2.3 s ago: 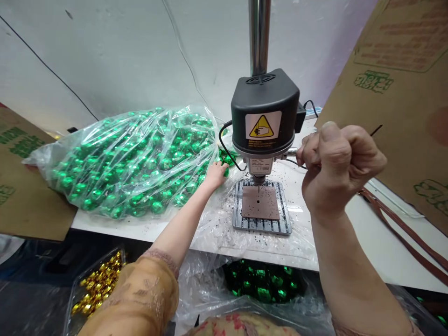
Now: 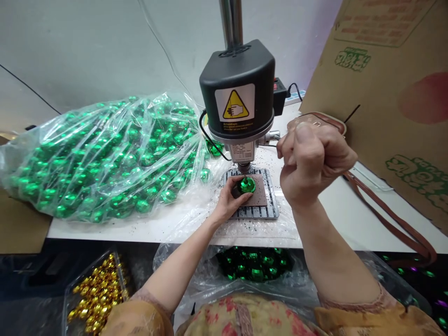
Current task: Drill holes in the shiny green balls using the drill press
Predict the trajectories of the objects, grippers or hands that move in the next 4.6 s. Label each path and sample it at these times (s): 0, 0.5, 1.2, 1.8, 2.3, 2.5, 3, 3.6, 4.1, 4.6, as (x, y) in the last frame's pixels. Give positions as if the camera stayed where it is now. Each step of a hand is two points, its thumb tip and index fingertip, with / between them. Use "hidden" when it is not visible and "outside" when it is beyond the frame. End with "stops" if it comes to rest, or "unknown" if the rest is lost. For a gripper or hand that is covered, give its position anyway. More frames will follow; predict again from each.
shiny green ball: hidden hidden hidden hidden hidden (214, 147) (231, 180) (243, 183) (246, 186) (247, 187)
drill press feed lever: (278, 144) (278, 144) (276, 141) (276, 138) (274, 134) (275, 133) (278, 137) (281, 137) (279, 136) (278, 143)
left hand: (252, 193)/(244, 179) (252, 193)/(245, 179) (253, 193)/(244, 179) (254, 248)/(259, 236) unknown
right hand: (302, 127)/(304, 166) (293, 146)/(305, 177) (298, 127)/(303, 167) (300, 95)/(304, 142) (302, 97)/(302, 144) (301, 99)/(305, 147) (303, 96)/(304, 145) (305, 97)/(303, 142) (300, 88)/(306, 138) (298, 132)/(304, 168)

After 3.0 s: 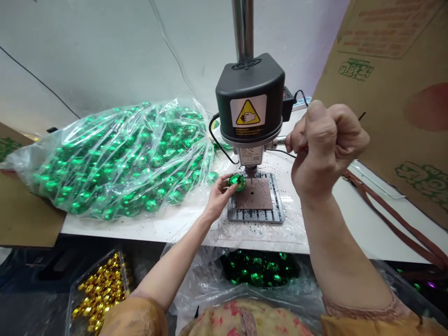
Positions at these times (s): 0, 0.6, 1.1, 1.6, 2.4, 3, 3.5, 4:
shiny green ball: (237, 182) (249, 186) (253, 189) (253, 189) (254, 189) (254, 189) hidden hidden
left hand: (238, 183)/(233, 175) (253, 191)/(246, 179) (260, 194)/(251, 182) (260, 194)/(251, 182) (260, 195)/(251, 182) (259, 194)/(250, 182) (273, 267)/(267, 243) (220, 189)/(217, 191)
right hand: (311, 105)/(312, 149) (313, 106)/(310, 146) (309, 98)/(314, 142) (307, 136)/(312, 171) (295, 155)/(311, 183) (305, 123)/(311, 164) (309, 94)/(312, 140) (306, 102)/(314, 144)

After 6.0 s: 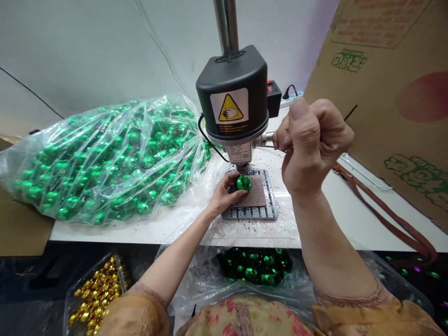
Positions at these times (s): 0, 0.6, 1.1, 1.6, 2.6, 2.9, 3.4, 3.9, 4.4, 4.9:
shiny green ball: (244, 184) (247, 186) (245, 187) (243, 186) (241, 188) (263, 264) hidden hidden hidden hidden
large clear plastic bag of green balls: (112, 162) (112, 162) (112, 162) (112, 162) (112, 162) (112, 162) (105, 165) (99, 164) (81, 172) (77, 172)
left hand: (248, 190)/(239, 176) (252, 193)/(243, 180) (252, 193)/(243, 180) (252, 193)/(243, 179) (250, 194)/(240, 181) (276, 288)/(272, 264) (167, 199)/(149, 194) (185, 177)/(172, 170) (181, 175)/(177, 167) (189, 175)/(194, 174)
right hand: (288, 112)/(280, 134) (291, 104)/(293, 143) (292, 131)/(298, 167) (287, 144)/(299, 177) (289, 98)/(298, 145) (291, 91)/(303, 138) (292, 102)/(294, 144) (293, 107)/(299, 144) (294, 108)/(300, 146) (292, 108)/(301, 148)

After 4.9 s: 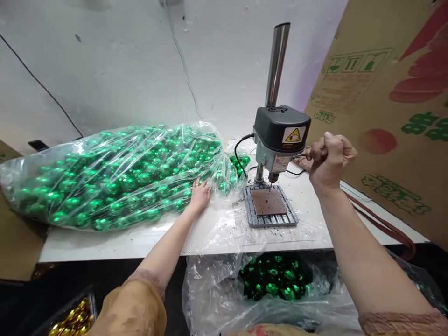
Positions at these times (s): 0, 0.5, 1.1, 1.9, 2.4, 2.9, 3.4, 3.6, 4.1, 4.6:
shiny green ball: hidden hidden hidden hidden (225, 191) (255, 197) (261, 192) (262, 193) (267, 195) (269, 195)
left hand: (208, 189)/(212, 188) (187, 204)/(174, 191) (184, 189)/(176, 188) (232, 187)/(230, 190) (224, 197)/(222, 187) (253, 196)/(250, 189) (263, 192)/(256, 185) (265, 194)/(257, 187) (270, 201)/(264, 189) (273, 201)/(266, 189)
right hand: (325, 134)/(327, 156) (323, 137)/(327, 157) (323, 138)/(327, 158) (322, 136)/(329, 159) (326, 140)/(329, 161) (326, 139)/(327, 161) (324, 115)/(325, 139) (324, 113)/(326, 139) (327, 111)/(327, 137) (323, 133)/(328, 156)

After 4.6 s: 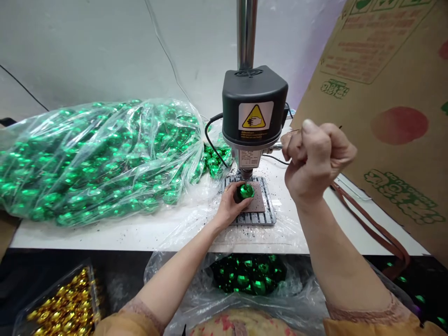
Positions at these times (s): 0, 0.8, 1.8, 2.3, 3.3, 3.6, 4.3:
shiny green ball: (246, 192) (246, 192) (245, 193) (255, 299) hidden hidden hidden
shiny green ball: hidden hidden hidden hidden (233, 188) (239, 189) (246, 192)
left hand: (251, 198)/(246, 183) (252, 198)/(245, 184) (250, 198)/(243, 185) (239, 220)/(236, 210) (235, 188)/(229, 181) (242, 191)/(235, 181) (251, 199)/(244, 184)
right hand: (305, 119)/(309, 157) (299, 153)/(306, 180) (305, 130)/(305, 165) (306, 107)/(307, 145) (308, 108)/(312, 144) (311, 105)/(309, 146) (306, 124)/(308, 160)

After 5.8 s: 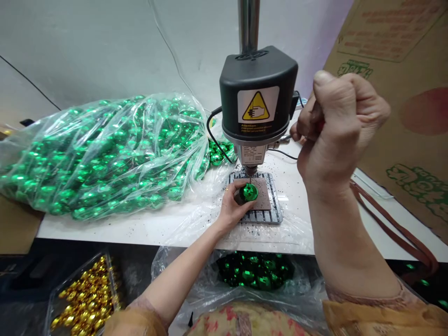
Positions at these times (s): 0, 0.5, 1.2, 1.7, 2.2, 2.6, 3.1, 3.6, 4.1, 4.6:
shiny green ball: (249, 193) (250, 190) (252, 186) (251, 184) (251, 184) (245, 189) (246, 276) hidden hidden hidden
shiny green ball: hidden hidden hidden hidden hidden hidden hidden (211, 162) (243, 189) (246, 191)
drill press feed lever: (292, 137) (291, 137) (290, 139) (288, 148) (288, 151) (290, 134) (290, 131) (290, 135) (296, 134) (298, 135)
left hand: (256, 199)/(246, 185) (256, 196)/(248, 182) (256, 196)/(249, 181) (257, 196)/(249, 182) (256, 196)/(248, 182) (253, 199)/(242, 189) (219, 174)/(220, 170) (221, 163)/(214, 155) (248, 194)/(246, 179) (254, 194)/(248, 182)
right hand: (316, 72)/(328, 123) (319, 75)/(328, 121) (318, 115)/(326, 158) (303, 159)/(314, 186) (296, 171)/(311, 194) (317, 76)/(332, 120) (321, 77)/(329, 123) (321, 78)/(326, 124) (323, 75)/(328, 131) (321, 79)/(331, 130)

